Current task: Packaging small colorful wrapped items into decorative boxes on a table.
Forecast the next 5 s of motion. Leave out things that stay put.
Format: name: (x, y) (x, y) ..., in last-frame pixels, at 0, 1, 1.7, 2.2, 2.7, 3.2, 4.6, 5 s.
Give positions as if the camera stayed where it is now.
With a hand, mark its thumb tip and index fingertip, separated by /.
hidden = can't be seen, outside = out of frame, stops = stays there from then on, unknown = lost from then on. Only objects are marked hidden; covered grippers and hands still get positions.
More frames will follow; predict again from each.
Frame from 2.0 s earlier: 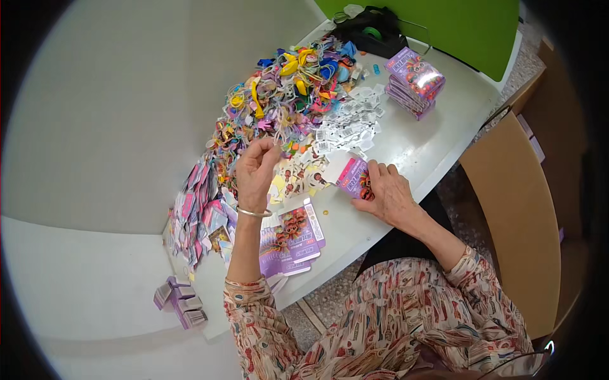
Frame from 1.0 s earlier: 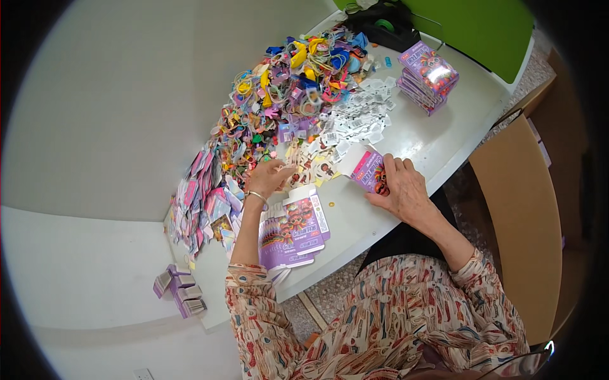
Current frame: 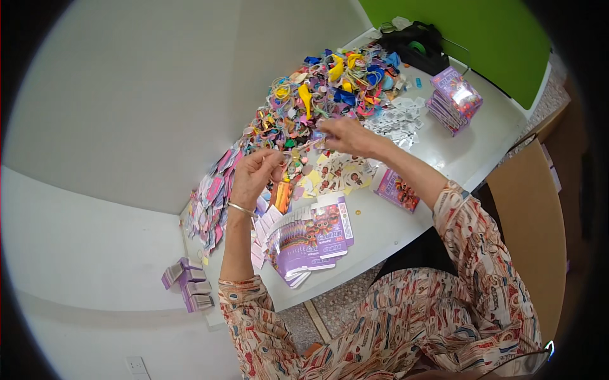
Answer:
pink charm keychain: hidden hidden (294, 149) (315, 149) (327, 148) hidden (328, 144) (327, 152)
lilac hair tie: hidden (332, 119) (341, 105) (331, 140) (343, 140) (353, 141) (349, 140) (368, 153)
left hand: (280, 154)/(284, 160) (314, 150)/(299, 135) (305, 146)/(313, 146) (328, 153)/(327, 159) (323, 148)/(318, 152) (323, 149)/(310, 132) (330, 141)/(331, 136) (321, 154)/(321, 149)
right hand: (328, 143)/(320, 133) (314, 96)/(319, 105) (331, 84)/(333, 91) (307, 122)/(329, 135) (329, 136)/(341, 140) (339, 128)/(346, 136) (336, 123)/(347, 135) (376, 146)/(390, 120)

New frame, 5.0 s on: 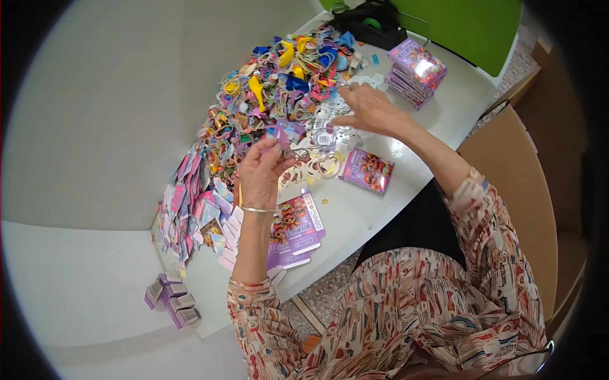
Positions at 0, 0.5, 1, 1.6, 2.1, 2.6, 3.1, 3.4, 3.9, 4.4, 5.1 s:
purple printed box: (367, 171) (364, 169) (367, 168) (374, 171) (386, 185) (389, 183) (390, 195) (395, 199) stops
pink charm keychain: (284, 142) (324, 149) (335, 152) hidden hidden hidden hidden hidden hidden hidden hidden
left hand: (278, 145)/(277, 139) (315, 151)/(313, 145) (332, 155)/(329, 151) (362, 171)/(356, 157) (370, 183)/(370, 172) (371, 188)/(362, 163) (382, 204)/(373, 153) (384, 219)/(384, 163) (388, 209)/(385, 168) (381, 193)/(381, 167) (371, 187)/(374, 173)
right hand: (337, 129)/(350, 100) (375, 191)/(380, 156) (377, 186)/(384, 151) (375, 191)/(388, 152) (386, 176)/(373, 186) (397, 160)/(372, 183) (397, 168)/(373, 200) (400, 171)/(379, 209) (399, 162)/(379, 207) (398, 162)/(380, 204) (397, 166)/(379, 209)

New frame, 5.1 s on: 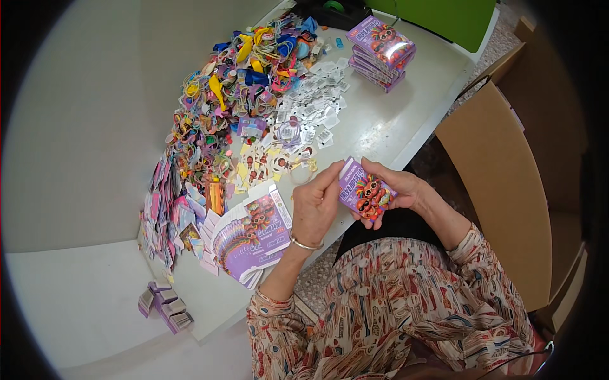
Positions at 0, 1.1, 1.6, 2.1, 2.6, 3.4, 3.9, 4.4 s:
purple printed box: (365, 190) (369, 193) (370, 156) (383, 34) (383, 23) (388, 26) (390, 25) (388, 21)
left hand: (337, 180)/(339, 165) (348, 182)/(347, 161) (334, 145)/(334, 137) (349, 24)/(347, 27) (372, 82)/(371, 80) (392, 86)/(368, 78) (394, 80)/(374, 66) (396, 76)/(361, 55)
right hand: (364, 156)/(349, 202) (363, 154)/(347, 199) (384, 116)/(355, 157) (384, 66)/(421, 25) (390, 39)/(402, 22) (393, 41)/(408, 21) (394, 38)/(408, 21) (390, 33)/(406, 21)

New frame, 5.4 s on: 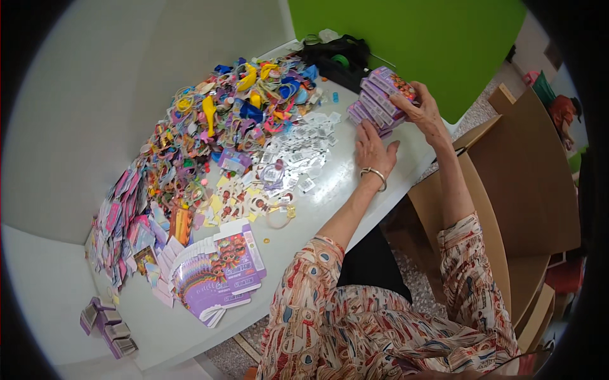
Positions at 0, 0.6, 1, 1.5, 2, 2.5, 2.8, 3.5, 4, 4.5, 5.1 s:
purple printed box: (393, 85) (400, 82) (402, 83) (430, 78) (427, 72) (422, 77) (432, 89) stops
stack of purple boxes: (377, 108) (384, 106) (379, 110) (408, 93) (413, 95) (408, 101) (417, 111) stops
purple printed box: (239, 256) (239, 256) (239, 256) (239, 256) (239, 256) (239, 256) (239, 256) (239, 256) (243, 263) (286, 241) (318, 243)
left hand: (396, 144)/(361, 119) (402, 174)/(367, 135) (372, 115)/(352, 113) (416, 108)/(404, 100) (409, 122)/(387, 107) (361, 207)/(351, 173) (184, 195)/(184, 186) (196, 224)/(183, 215) (243, 246)/(229, 232) (278, 222)/(269, 222) (290, 240)/(274, 216)
right hand: (395, 95)/(408, 85) (392, 94)/(419, 77) (389, 92)/(403, 77) (409, 100)/(427, 75) (419, 99)/(425, 68) (426, 93)/(430, 63) (402, 89)/(407, 56) (307, 233)/(310, 206) (282, 266)/(284, 239) (273, 253)/(294, 207) (304, 250)/(311, 226)

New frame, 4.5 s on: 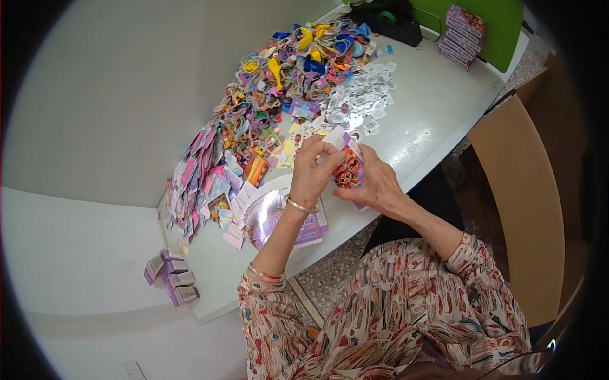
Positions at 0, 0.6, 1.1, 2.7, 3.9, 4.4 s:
purple printed box: (348, 168) (381, 172) (388, 185) (405, 191) (406, 193) (401, 161)
left hand: (344, 160)/(336, 160) (356, 177)/(342, 156) (362, 196)/(359, 175) (371, 189)/(367, 173) (374, 193)/(374, 178) (378, 175)/(382, 168)
right hand: (339, 192)/(361, 148) (370, 189)/(378, 168) (378, 196)/(375, 181) (389, 174)/(383, 178) (388, 180)/(381, 179) (420, 198)/(404, 134)

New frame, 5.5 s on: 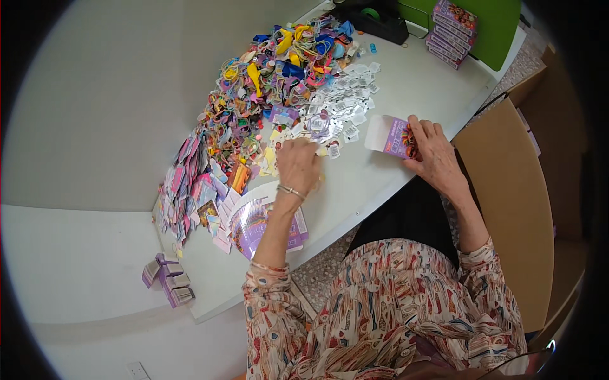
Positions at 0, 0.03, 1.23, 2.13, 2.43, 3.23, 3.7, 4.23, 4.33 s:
purple printed box: (402, 139) (398, 140) (379, 160) (398, 143) (372, 155) (343, 165) (344, 166) (349, 165) (342, 170)
shiny orange picture card: (240, 178) (240, 178) (240, 178) (240, 178) (240, 178) (242, 179) (284, 153) (314, 161) (318, 164)
left hand: (315, 165)/(315, 151) (324, 163)/(324, 147) (360, 160)/(359, 155) (338, 125)/(334, 124) (349, 146)/(343, 144) (244, 176)/(234, 177) (260, 168)/(257, 162) (292, 173)/(291, 163) (303, 175)/(303, 163)
right hand: (416, 162)/(416, 117) (414, 163)/(413, 118) (389, 186)/(389, 140) (402, 171)/(413, 126) (382, 179)/(383, 134) (349, 188)/(350, 145) (351, 188)/(354, 146) (358, 187)/(360, 144) (355, 190)/(353, 146)

